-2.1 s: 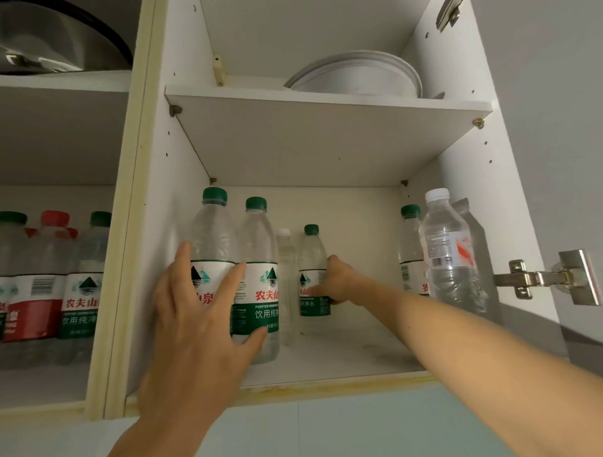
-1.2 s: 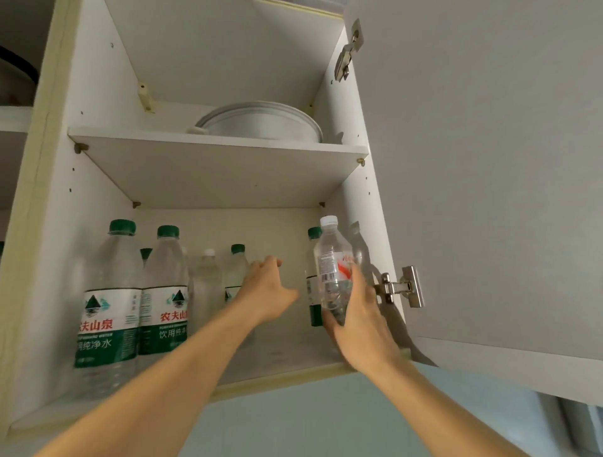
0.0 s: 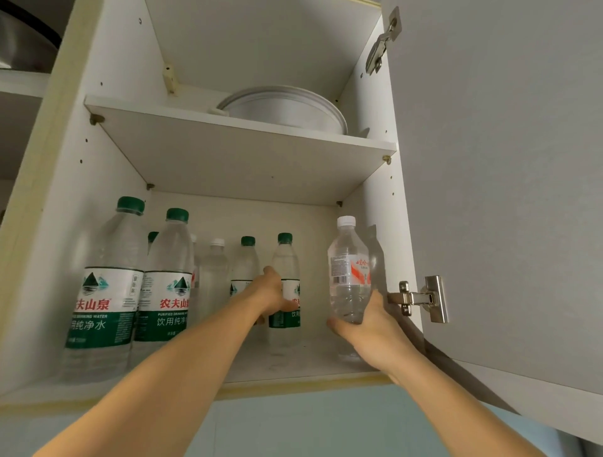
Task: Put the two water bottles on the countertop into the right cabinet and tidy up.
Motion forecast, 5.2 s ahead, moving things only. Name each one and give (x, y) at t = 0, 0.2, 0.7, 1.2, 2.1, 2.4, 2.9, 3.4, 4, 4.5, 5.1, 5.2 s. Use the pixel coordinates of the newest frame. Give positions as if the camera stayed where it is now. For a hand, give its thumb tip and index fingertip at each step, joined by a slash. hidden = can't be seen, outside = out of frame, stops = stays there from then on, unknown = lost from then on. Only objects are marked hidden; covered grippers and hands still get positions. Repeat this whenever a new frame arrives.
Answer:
green-label water bottle: (167, 287) (167, 287) (167, 287) (167, 287) (167, 287) (167, 287) (167, 288) (238, 285) (319, 287) stops
green-label water bottle: (285, 290) (282, 289) (282, 292) (274, 290) (273, 292) (268, 289) stops
white-capped bottle with red and white label: (350, 283) (337, 285) (317, 287) (300, 289) stops
left hand: (297, 307)/(272, 279) (292, 307)/(270, 253) (292, 323)/(291, 254) (279, 319)/(280, 255) (278, 294)/(284, 254) (252, 262)/(254, 214) (130, 308)/(130, 233) (156, 312)/(126, 239) (156, 305)/(142, 263) (160, 307)/(140, 256) stops
right hand: (328, 318)/(353, 295) (316, 318)/(345, 296) (306, 323)/(315, 305) (303, 319)/(303, 298) (305, 309)/(314, 285) (262, 275)/(276, 246) (144, 328)/(173, 283) (224, 325)/(243, 288) (304, 321)/(336, 294) (323, 339)/(310, 265) (324, 328)/(322, 262) (324, 328)/(321, 263)

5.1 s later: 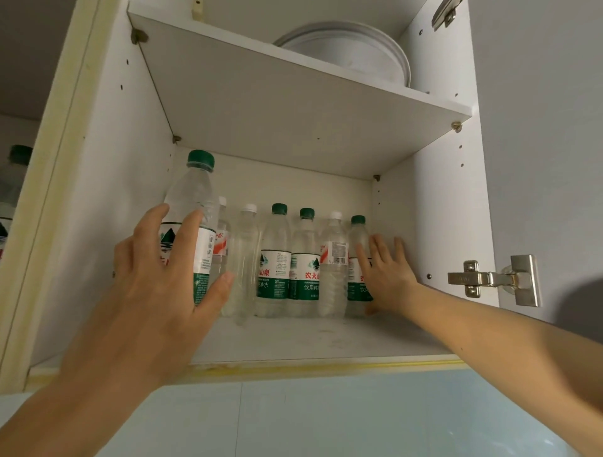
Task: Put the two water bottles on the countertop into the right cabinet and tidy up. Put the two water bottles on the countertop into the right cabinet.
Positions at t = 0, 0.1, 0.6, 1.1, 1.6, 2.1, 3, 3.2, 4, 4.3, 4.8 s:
left hand: (224, 272)/(193, 215) (224, 271)/(193, 215) (205, 279)/(167, 207) (218, 287)/(191, 246) outside unknown
right hand: (360, 307)/(361, 237) (360, 307)/(361, 239) (300, 274)/(312, 262) (310, 439)/(299, 391) outside unknown

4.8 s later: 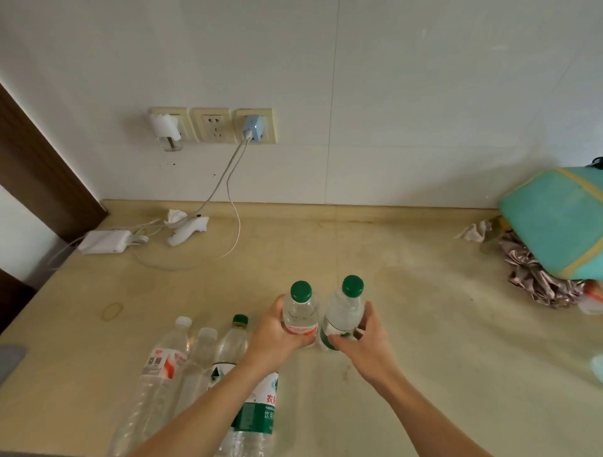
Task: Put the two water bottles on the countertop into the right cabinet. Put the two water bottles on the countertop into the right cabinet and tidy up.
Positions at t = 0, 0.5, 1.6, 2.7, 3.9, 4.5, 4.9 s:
green-capped bottle with red and white label: (301, 316) (284, 217) hidden outside hidden hidden hidden
green-label water bottle: (343, 314) (389, 225) hidden outside hidden hidden hidden
green-label bottle with yellow neck ring: (227, 363) (227, 363) (227, 363) (227, 363) (227, 363) (225, 388) (249, 390)
green-label water bottle: (257, 398) (257, 398) (257, 398) (257, 398) (257, 398) (255, 395) (281, 396)
left hand: (316, 338)/(302, 305) (321, 249)/(296, 201) unknown
right hand: (326, 336)/(344, 306) (355, 257)/(391, 224) unknown

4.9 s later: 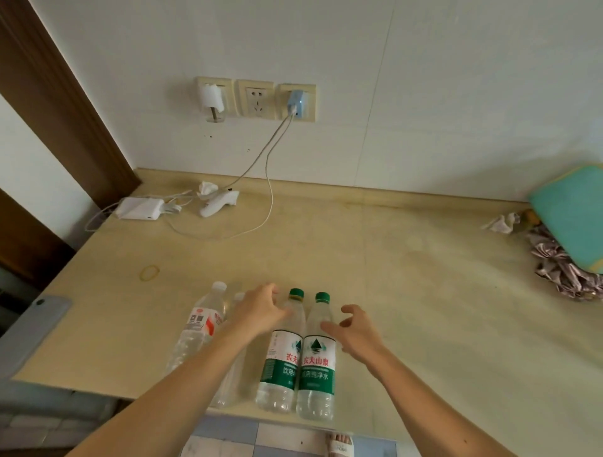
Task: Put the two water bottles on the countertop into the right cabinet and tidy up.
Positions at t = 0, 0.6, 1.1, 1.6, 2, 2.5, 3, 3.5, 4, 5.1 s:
green-label bottle with yellow neck ring: (283, 352) (309, 329) (305, 293) (304, 290) (308, 284) (368, 77) hidden hidden hidden hidden
green-label water bottle: (318, 358) (344, 356) (354, 295) (346, 304) (345, 303) (458, 135) hidden hidden hidden hidden
left hand: (295, 306)/(278, 284) (322, 302)/(304, 287) (320, 299)/(301, 265) (320, 304)/(300, 269) (320, 310)/(304, 283) (377, 144)/(347, 95) unknown
right hand: (321, 321)/(342, 307) (331, 329)/(348, 308) (339, 301)/(351, 275) (329, 324)/(350, 286) (327, 327)/(340, 299) (403, 184)/(428, 145) unknown

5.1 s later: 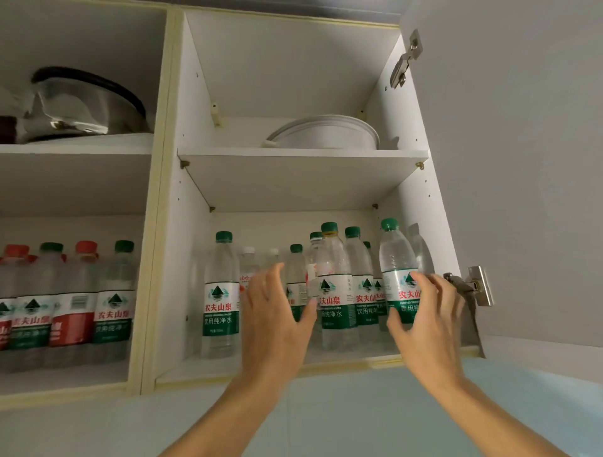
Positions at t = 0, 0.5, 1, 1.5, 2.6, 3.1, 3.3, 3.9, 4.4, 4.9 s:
green-capped bottle with red and white label: (316, 283) (316, 283) (316, 283) (316, 283) (316, 283) (316, 283) (316, 283) (322, 286) (305, 287) (290, 287)
green-label water bottle: (360, 285) (360, 285) (360, 285) (360, 285) (360, 285) (360, 285) (360, 285) (356, 283) (337, 287) (321, 289)
green-label bottle with yellow neck ring: (334, 290) (329, 287) (311, 287) (279, 289) (244, 293) stops
left hand: (316, 295)/(281, 260) (250, 308)/(207, 267) (243, 314)/(213, 247) (238, 321)/(239, 251) (226, 318)/(219, 258) (231, 318)/(227, 258) (250, 291)/(243, 245) (332, 284)/(306, 262) (323, 296)/(312, 279) (306, 310)/(290, 242)
right hand: (394, 316)/(414, 278) (315, 309)/(351, 266) (298, 321)/(328, 267) (276, 326)/(277, 305) (236, 324)/(239, 306) (241, 304)/(256, 279) (293, 280)/(290, 258) (346, 316)/(359, 266) (330, 322)/(347, 284) (316, 327)/(326, 283)

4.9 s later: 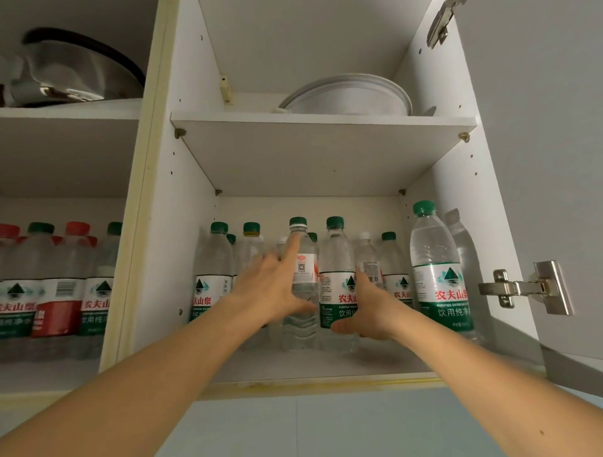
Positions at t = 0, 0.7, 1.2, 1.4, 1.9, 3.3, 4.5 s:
green-capped bottle with red and white label: (301, 281) (288, 284) (284, 285) stops
green-label water bottle: (337, 285) (323, 285) (319, 285) stops
green-label water bottle: (440, 281) (440, 281) (440, 281) (440, 281) (436, 279) (349, 284) (301, 340)
left hand: (319, 309)/(303, 228) (300, 308)/(300, 230) (297, 309)/(296, 232) (300, 310)/(296, 234) (346, 309)/(332, 239) (323, 305)/(318, 243) (132, 429)/(144, 376)
right hand: (331, 329)/(343, 278) (324, 329)/(328, 294) (315, 327)/(319, 293) (316, 310)/(325, 281) (418, 308)/(443, 238) (340, 319)/(341, 307) outside/(176, 453)

